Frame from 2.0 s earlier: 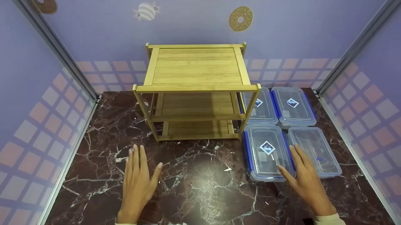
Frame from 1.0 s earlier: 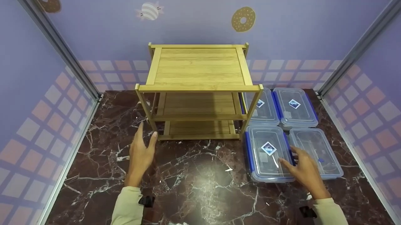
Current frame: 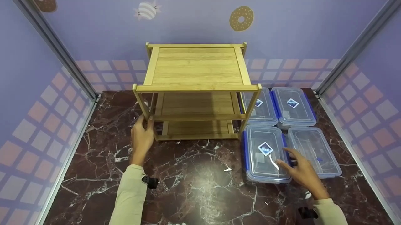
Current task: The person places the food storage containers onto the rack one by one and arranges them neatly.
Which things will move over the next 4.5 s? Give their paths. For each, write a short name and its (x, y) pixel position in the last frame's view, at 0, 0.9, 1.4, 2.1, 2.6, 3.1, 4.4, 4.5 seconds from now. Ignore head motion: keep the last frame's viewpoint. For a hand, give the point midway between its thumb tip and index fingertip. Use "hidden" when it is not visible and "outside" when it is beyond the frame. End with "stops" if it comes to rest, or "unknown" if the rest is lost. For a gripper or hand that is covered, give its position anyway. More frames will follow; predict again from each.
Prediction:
clear container with blue clips: (266, 154) (264, 156) (264, 155) (271, 151) (280, 144) (287, 133) (298, 82) (297, 78)
right hand: (278, 152) (278, 153) (280, 152) (289, 148) (298, 142) (307, 132) (320, 79) (318, 75)

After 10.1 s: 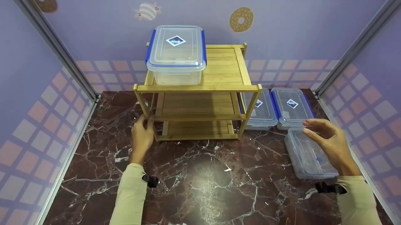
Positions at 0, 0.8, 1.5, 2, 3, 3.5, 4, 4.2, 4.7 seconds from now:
clear container with blue vent: (311, 153) (311, 153) (311, 154) (305, 157) (284, 157) (278, 156) (278, 156) (278, 156) (281, 155)
right hand: (302, 125) (325, 142) (322, 146) (316, 149) (295, 150) (288, 150) (286, 151) (286, 151) (290, 150)

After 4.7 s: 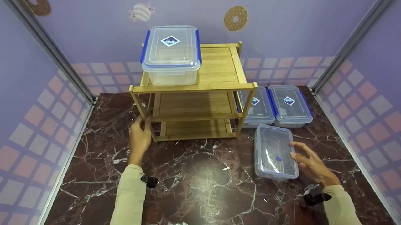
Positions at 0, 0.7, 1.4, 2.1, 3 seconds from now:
clear container with blue vent: (276, 152) (288, 132) (300, 93) (284, 66) (240, 53)
right hand: (288, 147) (305, 130) (322, 91) (305, 60) (257, 39)

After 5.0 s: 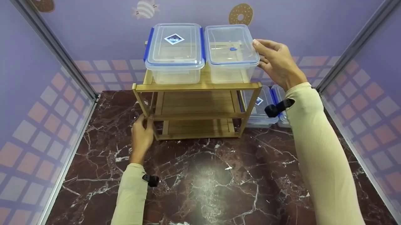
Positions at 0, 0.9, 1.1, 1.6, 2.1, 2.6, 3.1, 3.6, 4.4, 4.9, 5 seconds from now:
clear container with blue clips: (259, 107) (259, 107) (259, 107) (259, 107) (259, 107) (260, 107) (261, 110) (264, 117) (266, 124) stops
right hand: (251, 41) (275, 84) (276, 96) (277, 113) (276, 113) (276, 114) (279, 119) (284, 126) (284, 121) (278, 118) (277, 118)

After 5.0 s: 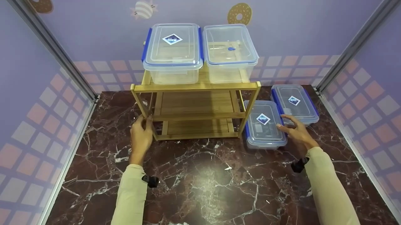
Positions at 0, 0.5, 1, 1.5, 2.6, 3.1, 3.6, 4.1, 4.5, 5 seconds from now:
clear container with blue clips: (265, 124) (266, 131) (269, 139) (275, 143) (267, 157) (241, 154) (211, 138) (190, 124) (185, 117) (181, 111)
right hand: (277, 118) (277, 125) (280, 132) (288, 137) (282, 151) (257, 145) (227, 128) (206, 114) (200, 109) (192, 108)

